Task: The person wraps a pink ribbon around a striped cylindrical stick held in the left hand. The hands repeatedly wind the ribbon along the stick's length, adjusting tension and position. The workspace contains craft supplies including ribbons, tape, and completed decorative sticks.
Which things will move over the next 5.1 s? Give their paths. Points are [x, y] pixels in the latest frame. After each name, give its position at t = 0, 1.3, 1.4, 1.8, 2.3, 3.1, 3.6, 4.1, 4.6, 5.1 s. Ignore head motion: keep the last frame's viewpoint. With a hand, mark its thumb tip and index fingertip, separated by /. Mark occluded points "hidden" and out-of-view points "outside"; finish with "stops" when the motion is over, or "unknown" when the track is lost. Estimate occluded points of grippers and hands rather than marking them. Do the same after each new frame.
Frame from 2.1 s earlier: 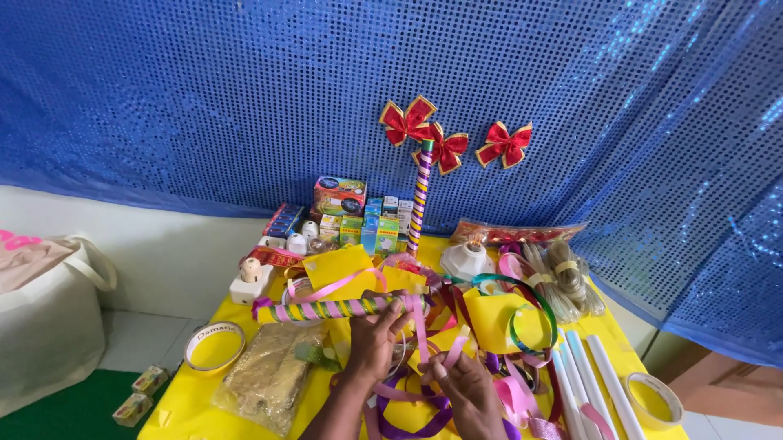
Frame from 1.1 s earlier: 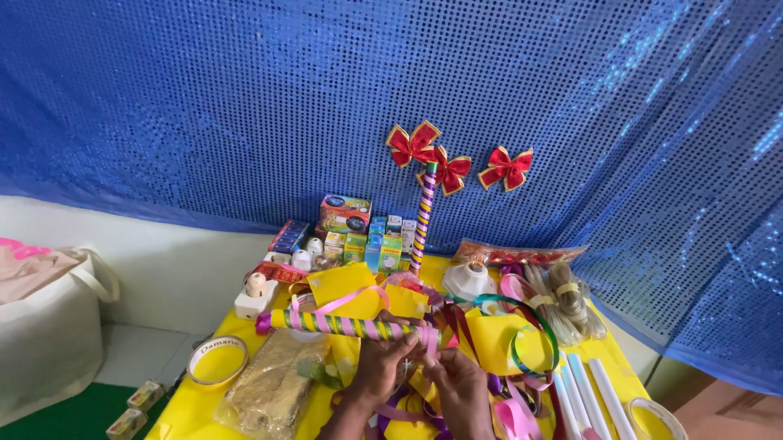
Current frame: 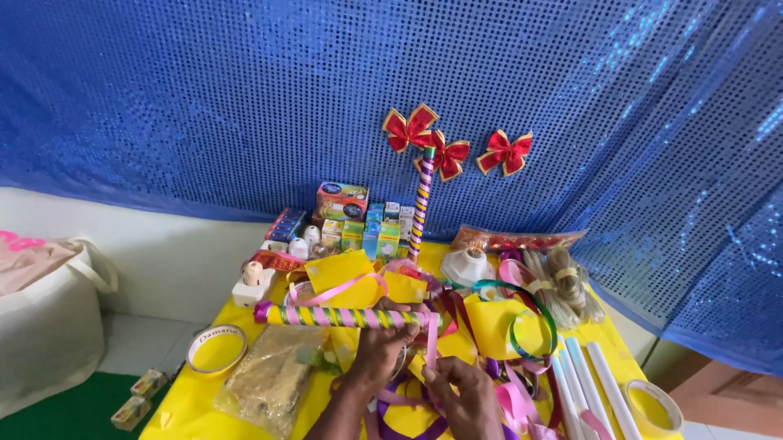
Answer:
yellow, green and pink striped stick: [352, 318] [373, 314] [376, 313] [360, 309] [369, 314] [367, 311] [337, 315] [346, 316] [348, 315] [360, 310]
narrow pink ribbon: [432, 340] [436, 343] [438, 345] [432, 334] [440, 339] [447, 328] [419, 329] [423, 337] [429, 334] [425, 330]
left hand: [417, 325]/[410, 313] [422, 332]/[418, 324] [427, 335]/[414, 332] [417, 323]/[411, 316] [427, 337]/[415, 328] [429, 331]/[416, 336] [400, 305]/[398, 310] [411, 317]/[407, 315] [418, 321]/[415, 309] [411, 313]/[418, 319]
right hand: [426, 373]/[426, 388] [445, 343]/[444, 334] [450, 335]/[447, 329] [464, 340]/[470, 331] [452, 326]/[428, 339] [449, 322]/[451, 320] [424, 369]/[428, 343] [436, 347]/[425, 337] [421, 354]/[411, 359] [422, 350]/[421, 345]

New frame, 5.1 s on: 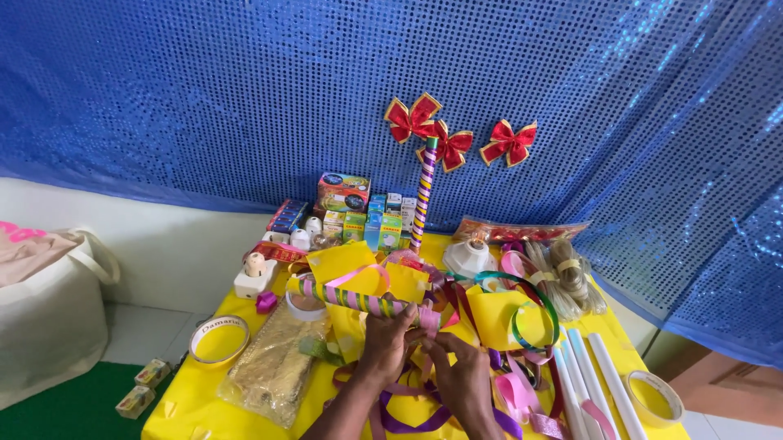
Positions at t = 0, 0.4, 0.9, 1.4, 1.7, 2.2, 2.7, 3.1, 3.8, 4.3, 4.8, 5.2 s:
yellow, green and pink striped stick: [365, 302] [372, 298] [367, 295] [373, 298] [358, 299] [361, 300] [369, 296] [361, 305] [377, 293] [374, 291] [372, 293] [375, 287]
narrow pink ribbon: [429, 321] [435, 329] [434, 327] [449, 307] [429, 315] [432, 321] [438, 322] [435, 326] [429, 345] [429, 344] [429, 343] [426, 332]
left hand: [415, 305]/[422, 311] [425, 311]/[404, 338] [430, 311]/[422, 327] [433, 321]/[426, 320] [426, 310]/[431, 319] [421, 309]/[431, 307] [430, 322]/[428, 317] [431, 320]/[423, 317] [430, 320]/[422, 319] [435, 322]/[427, 329] [434, 322]/[425, 324] [433, 320]/[425, 322]
right hand: [427, 342]/[424, 337] [443, 323]/[439, 316] [465, 311]/[464, 298] [446, 316]/[440, 320] [434, 337]/[432, 319] [431, 340]/[429, 334] [438, 342]/[438, 335] [439, 343]/[440, 334] [445, 342]/[443, 338] [441, 352]/[444, 334] [437, 349]/[436, 346] [434, 346]/[435, 337]

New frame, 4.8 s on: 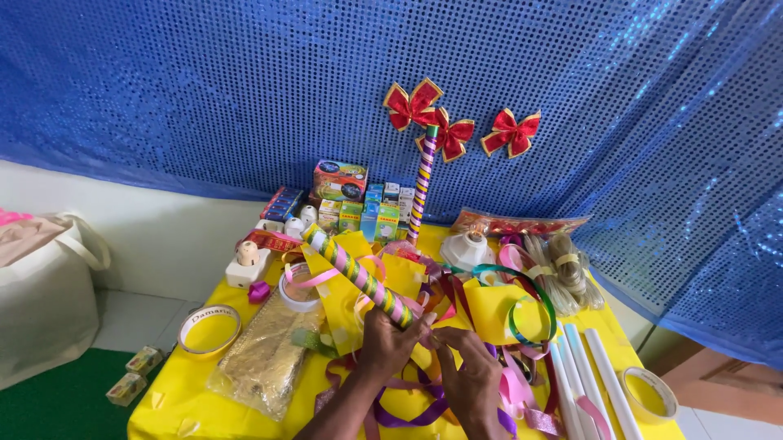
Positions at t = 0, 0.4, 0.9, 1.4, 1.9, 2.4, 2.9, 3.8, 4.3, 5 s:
yellow, green and pink striped stick: [368, 285] [371, 278] [390, 283] [373, 285] [375, 284] [374, 284] [375, 284] [378, 292] [378, 296] [378, 300]
narrow pink ribbon: [426, 336] [423, 325] [438, 338] [436, 326] [438, 335] [435, 334] [436, 335] [443, 338] stops
left hand: [432, 316]/[422, 317] [431, 313]/[422, 315] [437, 324]/[432, 331] [428, 316]/[419, 318] [432, 321]/[429, 323] [431, 316]/[433, 316] [432, 319]/[425, 318] [440, 328]/[436, 322] [439, 330]/[441, 334] [442, 336]/[430, 319]
right hand: [433, 342]/[433, 339] [430, 339]/[432, 330] [445, 335]/[446, 334] [466, 332]/[462, 337] [458, 338]/[449, 337] [443, 352]/[443, 352] [462, 333]/[465, 334] [458, 332]/[460, 329] [452, 337]/[453, 336] [455, 339]/[452, 343]

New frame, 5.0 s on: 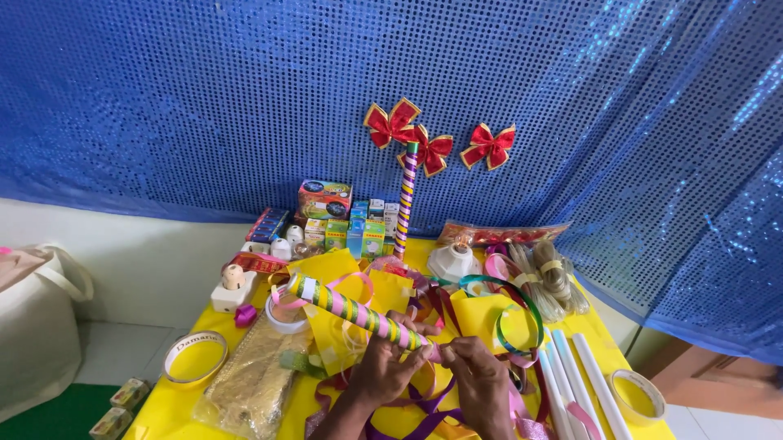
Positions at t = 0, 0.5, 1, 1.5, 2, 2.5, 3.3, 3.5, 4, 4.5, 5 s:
yellow, green and pink striped stick: [365, 318] [367, 315] [368, 316] [368, 315] [368, 316] [369, 314] [363, 310] [360, 308] [372, 300] [397, 288] [412, 294]
narrow pink ribbon: [431, 353] [436, 357] [435, 358] [435, 357] [434, 358] [433, 356] [429, 345] [426, 347] [422, 349] [410, 349] [415, 361]
left hand: [430, 350]/[417, 334] [432, 351]/[420, 338] [431, 350]/[438, 360] [432, 350]/[426, 343] [433, 352]/[421, 338] [432, 350]/[427, 341] [426, 338]/[426, 334] [425, 339]/[428, 339] [426, 338]/[412, 345] [429, 339]/[411, 326] [422, 335]/[419, 328]
right hand: [443, 353]/[441, 357] [453, 348]/[446, 348] [448, 355]/[445, 354] [447, 355]/[444, 352] [444, 357]/[441, 355] [441, 359]/[439, 355] [437, 347]/[435, 337] [427, 352]/[431, 337] [418, 359]/[426, 343] [405, 363]/[408, 368] [416, 362]/[410, 372]

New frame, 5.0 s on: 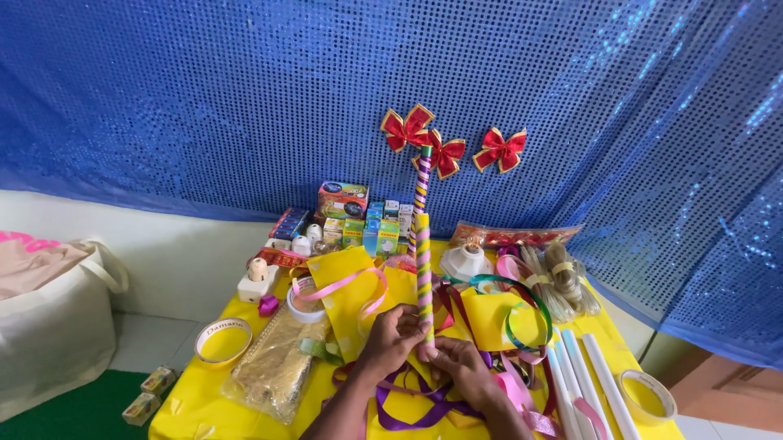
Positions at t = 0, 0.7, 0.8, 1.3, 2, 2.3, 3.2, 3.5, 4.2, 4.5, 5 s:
yellow, green and pink striped stick: [425, 287] [432, 290] [432, 288] [423, 291] [373, 274] [375, 275] [411, 289] stops
narrow pink ribbon: [426, 351] [428, 353] [428, 353] [424, 353] [395, 336] [394, 338] [402, 355] [402, 356] [403, 359] [406, 360] [400, 363]
wide pink ribbon piece: [517, 392] [517, 392] [517, 392] [517, 392] [517, 392] [517, 392] [517, 392] [509, 385] [498, 326] [491, 326] [477, 336]
left hand: [433, 325]/[430, 320] [440, 333]/[432, 321] [439, 332]/[432, 321] [433, 329]/[427, 316] [379, 295]/[382, 293] [379, 297]/[383, 293] [413, 310]/[415, 308] [413, 311]/[416, 309] [417, 316]/[418, 310] [418, 318]/[419, 315] [421, 319]/[416, 317]
right hand: [427, 352]/[421, 361] [420, 356]/[415, 359] [419, 358]/[416, 360] [416, 365]/[415, 364] [490, 306]/[468, 306] [490, 317]/[474, 315] [500, 380]/[498, 369] [496, 384]/[491, 367] [506, 326]/[496, 322] [494, 324]/[484, 328] [482, 334]/[475, 339]

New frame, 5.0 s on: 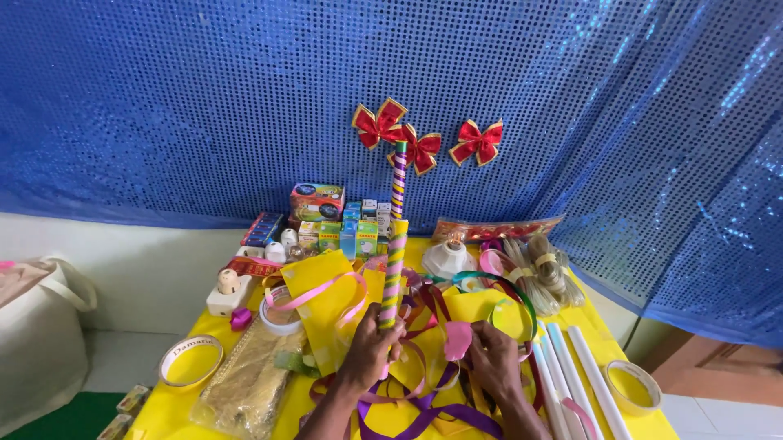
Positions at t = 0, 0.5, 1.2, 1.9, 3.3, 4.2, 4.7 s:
yellow, green and pink striped stick: [390, 297] [417, 306] [400, 288] [380, 299] [363, 296] [371, 296] [363, 294]
wide pink ribbon piece: [458, 341] [432, 355] [416, 348] [421, 334] [413, 327] [415, 325] [406, 318]
left hand: [402, 323]/[397, 321] [430, 346]/[424, 322] [420, 331]/[407, 317] [404, 331]/[398, 331] [403, 323]/[389, 320] [414, 332]/[394, 316] [402, 325]/[385, 316]
right hand: [467, 333]/[460, 338] [441, 342]/[440, 345] [426, 344]/[422, 335] [437, 325]/[433, 318] [422, 349]/[420, 358] [433, 341]/[437, 363] [452, 321]/[455, 302]

